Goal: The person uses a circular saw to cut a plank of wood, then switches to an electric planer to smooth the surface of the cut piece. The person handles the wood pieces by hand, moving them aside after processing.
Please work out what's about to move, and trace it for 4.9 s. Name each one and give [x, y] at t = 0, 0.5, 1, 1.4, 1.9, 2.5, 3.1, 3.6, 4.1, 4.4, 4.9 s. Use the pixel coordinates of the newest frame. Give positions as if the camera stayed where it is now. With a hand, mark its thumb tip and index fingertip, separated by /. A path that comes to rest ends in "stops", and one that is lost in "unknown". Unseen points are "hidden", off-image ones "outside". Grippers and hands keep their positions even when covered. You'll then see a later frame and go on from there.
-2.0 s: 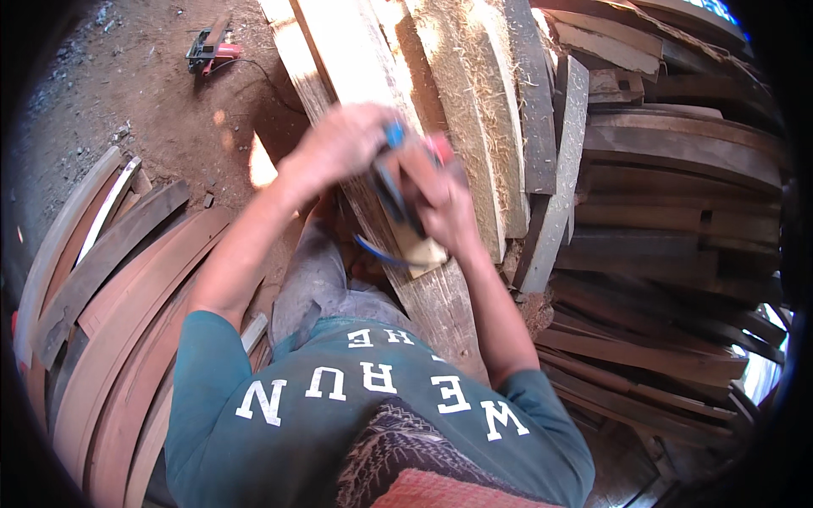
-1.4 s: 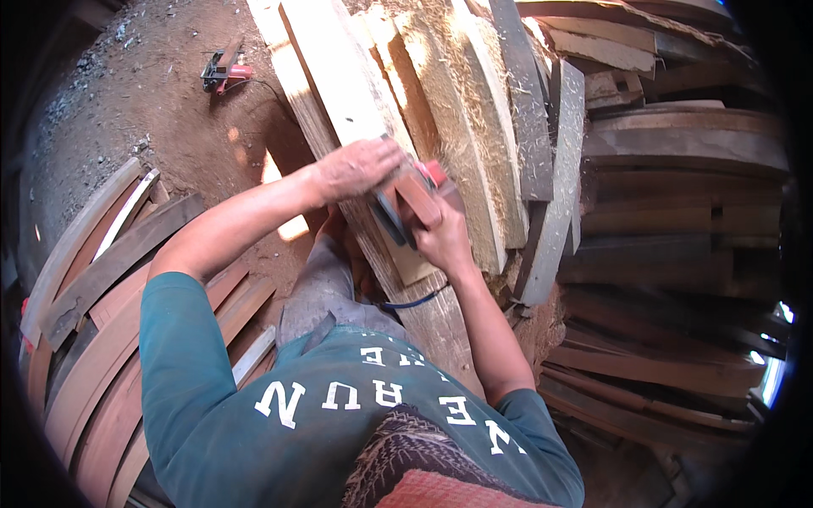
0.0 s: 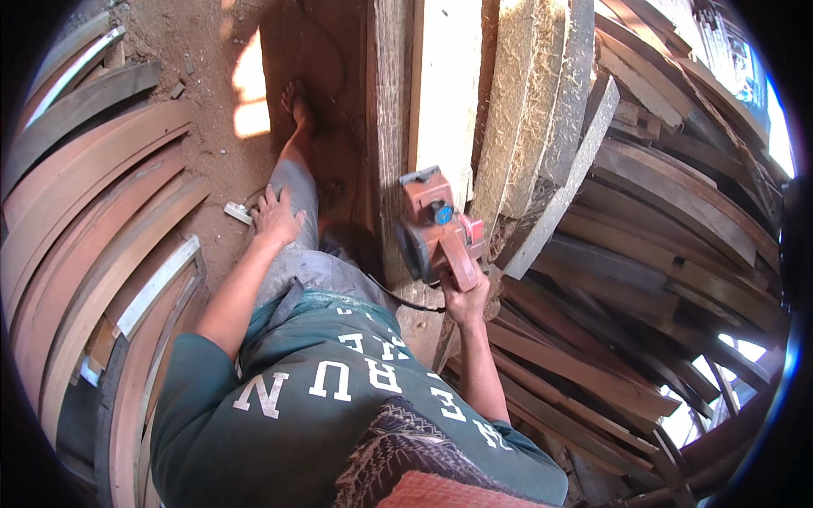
red electric hand planer: [438, 235] [470, 26] [434, 220] [451, 166] outside outside outside [461, 113] outside outside outside
left hand: [299, 216]/[283, 187] [293, 209]/[277, 181] [406, 202]/[419, 167] [438, 129]/[440, 111] [406, 162]/[442, 143] [373, 181]/[426, 160] [375, 172]/[429, 149] [383, 253]/[406, 236] [385, 222]/[424, 200] [386, 217]/[431, 191] [382, 214]/[430, 189]
right hand: [444, 272]/[448, 261] outside [436, 255]/[440, 243] [446, 195]/[452, 175] outside outside unknown

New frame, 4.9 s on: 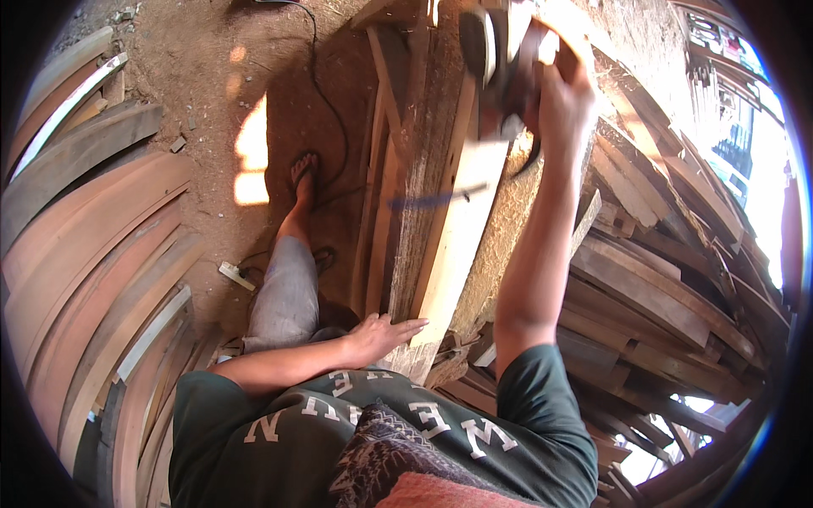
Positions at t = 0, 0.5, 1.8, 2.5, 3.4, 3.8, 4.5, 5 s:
red electric hand planer: [506, 66] [491, 147] [533, 46] [425, 348] [545, 37] [482, 193] [441, 375] [451, 368]
pale wooden plank with a dark knot: [476, 184] [476, 184] [476, 184] [476, 184] [476, 184] [476, 184] [433, 228] [437, 219]
left hand: [383, 336]/[423, 321] [384, 343]/[413, 329] [386, 345]/[413, 331] [392, 236]/[434, 208] [315, 246]/[319, 212] [354, 211]/[357, 177] [433, 257]/[408, 179] [418, 277]/[397, 225]
right hand: [543, 64]/[555, 47] [506, 153]/[516, 141] [577, 1]/outside [420, 376]/[431, 371] [570, 4]/outside [474, 225]/[503, 192] [433, 402]/[440, 393] [440, 388]/[448, 378]

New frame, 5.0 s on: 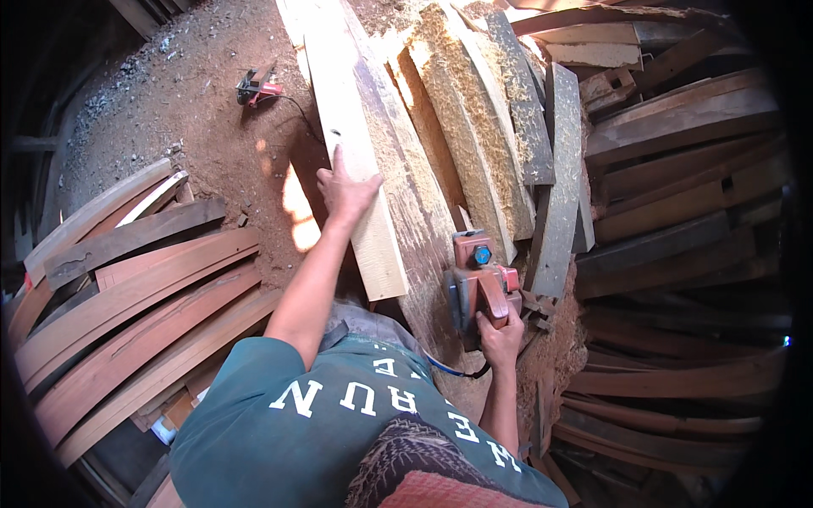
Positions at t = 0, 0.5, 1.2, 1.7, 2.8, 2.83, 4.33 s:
red electric hand planer: [483, 282] [446, 259] [375, 100] [429, 226] [334, 41] [341, 41] [330, 13]
pale wooden plank with a dark knot: [343, 121] [355, 101] [354, 90] [354, 90] [354, 90] [354, 90] [366, 111]
left hand: [379, 183]/[334, 148] [374, 128]/[336, 109] [344, 84]/[345, 73] [415, 219]/[406, 195] [277, 214]/[274, 208] [278, 214]/[275, 207] [417, 270]/[422, 284]
right hand: [479, 314]/[488, 299] [446, 290]/[455, 276] [370, 105]/[371, 103] [426, 262]/[431, 241] [317, 5]/[314, 3] [319, 16]/[316, 13] outside

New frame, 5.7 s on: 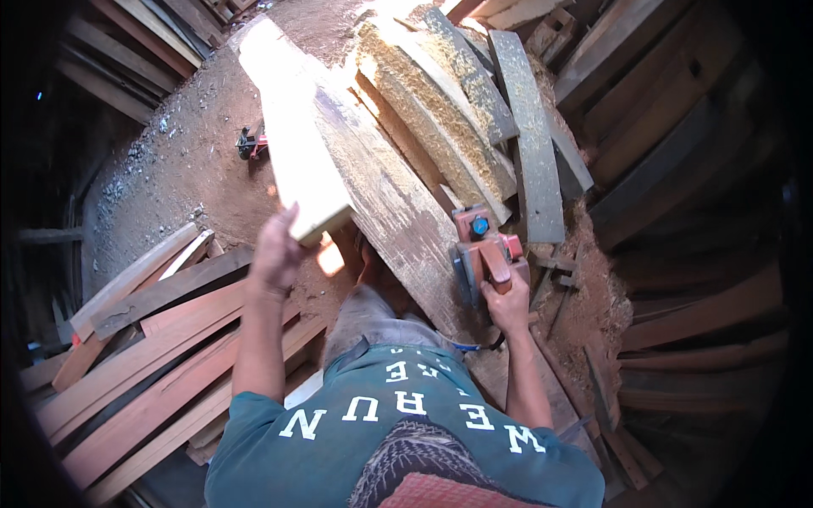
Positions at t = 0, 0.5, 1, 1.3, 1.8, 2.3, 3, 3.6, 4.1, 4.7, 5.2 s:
red electric hand planer: [484, 254] [478, 255] [477, 256] [478, 260] [470, 255] [432, 240] [290, 99] [377, 192] [311, 101] [298, 89] [396, 211]
pale wooden plank with a dark knot: [295, 127] [242, 102] [255, 121] [293, 87] [315, 124] [328, 134] [305, 115] stops
left hand: [291, 201]/[305, 203] [174, 142]/[224, 140] [195, 175]/[222, 165] [211, 176]/[239, 154] [264, 190]/[296, 177] [383, 244]/[380, 233] [372, 276]/[401, 253] [366, 277]/[383, 266] [361, 248]/[380, 234] [275, 106]/[273, 92] [375, 200]/[376, 192]
right hand: [485, 283]/[492, 270] [479, 280]/[485, 265] [479, 282]/[485, 265] [480, 285]/[486, 271] [473, 279]/[480, 266] [438, 266]/[442, 256] [285, 88]/[284, 86] [382, 209]/[385, 197] [317, 106]/[320, 105] [296, 83]/[294, 82] [407, 245]/[409, 227]

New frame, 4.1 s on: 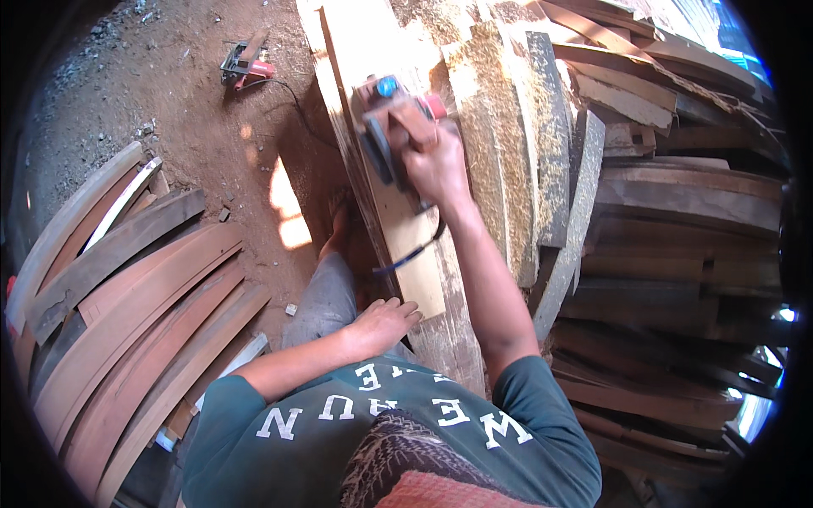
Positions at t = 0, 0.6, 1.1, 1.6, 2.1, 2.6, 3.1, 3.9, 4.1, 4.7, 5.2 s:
red electric hand planer: [399, 127] [383, 93] [444, 302] [394, 93] [370, 15] [422, 287] [379, 136] [379, 91] [422, 229] [492, 344] [495, 336]
pale wooden plank with a dark knot: [391, 165] [391, 165] [391, 165] [391, 165] [391, 165] [391, 165] [391, 165] [391, 165] [391, 165] [415, 226] [337, 154]
left hand: [399, 328]/[417, 314] [347, 113]/[349, 83] [429, 287]/[430, 276] [315, 178]/[312, 145] [332, 231]/[331, 206] [390, 336]/[387, 323] [393, 326]/[391, 316] [371, 298]/[372, 282] [374, 305]/[380, 285] [403, 343]/[412, 317] [388, 461]/[384, 383]
right hand: [408, 145]/[408, 139] [388, 85]/[380, 73] [443, 335]/[448, 317] [402, 109]/[403, 104] outside [427, 314]/[429, 293] [395, 158]/[387, 146] [381, 82]/[373, 79] [427, 252]/[423, 236] [484, 364]/[489, 355] [488, 356]/[496, 344]

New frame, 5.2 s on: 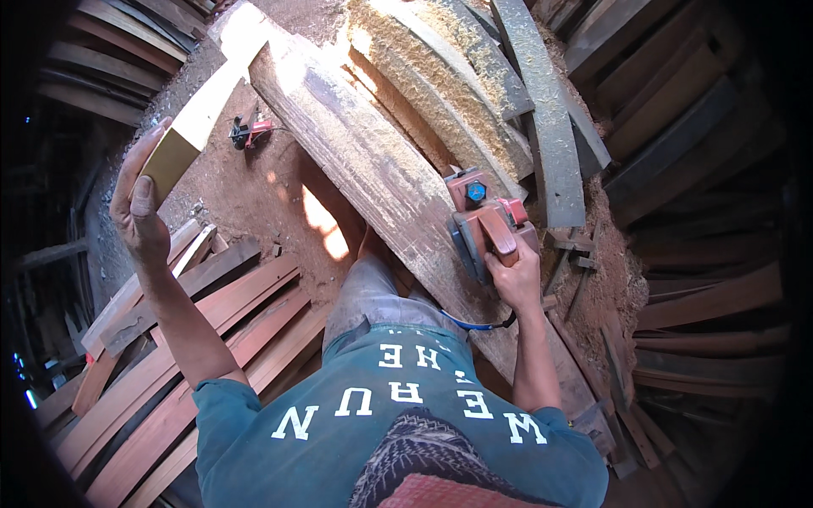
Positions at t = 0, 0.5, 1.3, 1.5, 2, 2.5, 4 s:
red electric hand planer: [486, 224] [476, 216] [371, 169] [323, 109] [270, 43] [278, 74] [483, 222]
pale wooden plank with a dark knot: [210, 99] [304, 142] [314, 108] [324, 117] [318, 115] [314, 116] [209, 103]
left hand: [146, 176]/[159, 135] [350, 248]/[333, 206] [394, 247]/[368, 225] [394, 247]/[367, 220] [397, 255]/[373, 226] [389, 251]/[368, 219] [150, 187]/[156, 138]
right hand: [489, 253]/[495, 235] [476, 245]/[482, 230] [384, 188]/[386, 181] [336, 120]/[338, 116] [262, 26]/[269, 29] [271, 66]/[277, 70] [486, 252]/[491, 238]

